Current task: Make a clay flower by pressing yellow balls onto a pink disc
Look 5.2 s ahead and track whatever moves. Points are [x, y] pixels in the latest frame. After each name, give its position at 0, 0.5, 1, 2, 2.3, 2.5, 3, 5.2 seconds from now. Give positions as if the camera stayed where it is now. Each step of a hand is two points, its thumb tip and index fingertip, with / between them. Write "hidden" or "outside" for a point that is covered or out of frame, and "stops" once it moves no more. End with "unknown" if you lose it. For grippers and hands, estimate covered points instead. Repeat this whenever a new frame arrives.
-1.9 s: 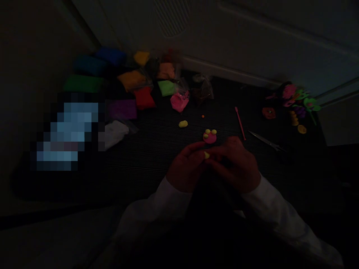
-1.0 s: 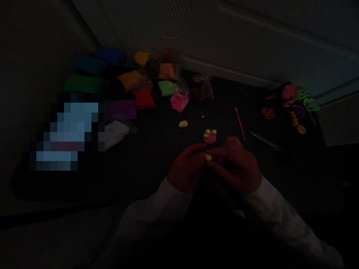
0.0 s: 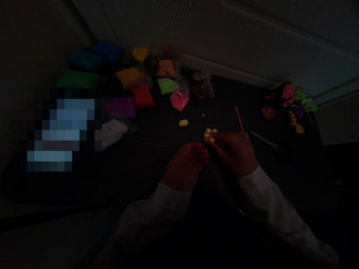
small yellow clay piece: hidden hidden hidden hidden hidden [228, 153] [228, 152] [229, 128]
left hand: [190, 145]/[198, 146] [194, 146]/[200, 147] [205, 138]/[208, 133] [210, 137]/[209, 134] [210, 137]/[207, 132] [209, 137]/[207, 133] [208, 139]/[208, 136] unknown
right hand: [213, 145]/[212, 136] [213, 144]/[212, 137] [212, 146]/[212, 136] [214, 144]/[212, 137] [220, 143]/[217, 134] [244, 139]/[240, 135] [227, 156]/[223, 150] [228, 130]/[229, 125]

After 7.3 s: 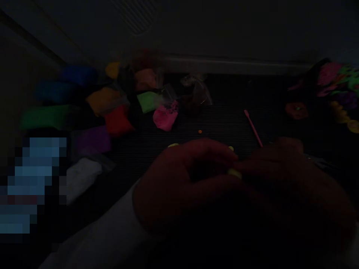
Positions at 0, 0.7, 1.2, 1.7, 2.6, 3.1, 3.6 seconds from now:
yellow clay ball: [234, 173] [235, 168] [231, 168] [228, 167] [136, 96] [124, 93] hidden
left hand: [241, 182]/[239, 161] [244, 180]/[235, 165] [246, 180]/[235, 169] [246, 181]/[230, 164] [125, 87]/[130, 73] [107, 83]/[112, 82] [138, 98]/[131, 90]
right hand: [241, 184]/[232, 169] [246, 184]/[245, 177] [244, 191]/[239, 182] [247, 185]/[239, 170] [237, 159]/[222, 140] [174, 154]/[171, 147] [238, 212]/[224, 191]

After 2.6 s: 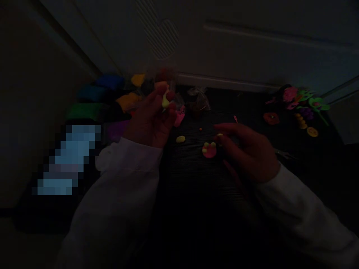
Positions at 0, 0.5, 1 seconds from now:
yellow clay ball: [165, 100] [157, 98] hidden
left hand: [161, 95]/[165, 88] [149, 92]/[154, 92] [167, 101]/[165, 97]
right hand: [223, 140]/[214, 130] [182, 142]/[178, 138] [224, 180]/[215, 168]

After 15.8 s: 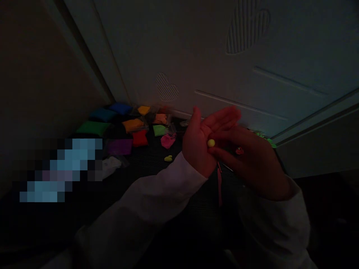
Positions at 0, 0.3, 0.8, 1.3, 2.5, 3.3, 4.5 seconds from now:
yellow clay ball: [211, 143] [234, 130] [239, 126] [239, 129] [241, 132] [255, 131] [233, 117]
left hand: [198, 107]/[238, 109] [228, 109]/[240, 115] [240, 125]/[248, 131] [239, 128]/[244, 134] [239, 123]/[253, 128] [231, 115]/[242, 120] [233, 116]/[239, 114]
right hand: [214, 151]/[210, 140] [234, 144]/[233, 124] [235, 143]/[240, 116] [233, 141]/[235, 121] [236, 143]/[238, 126] [242, 139]/[257, 123] [242, 141]/[248, 118]

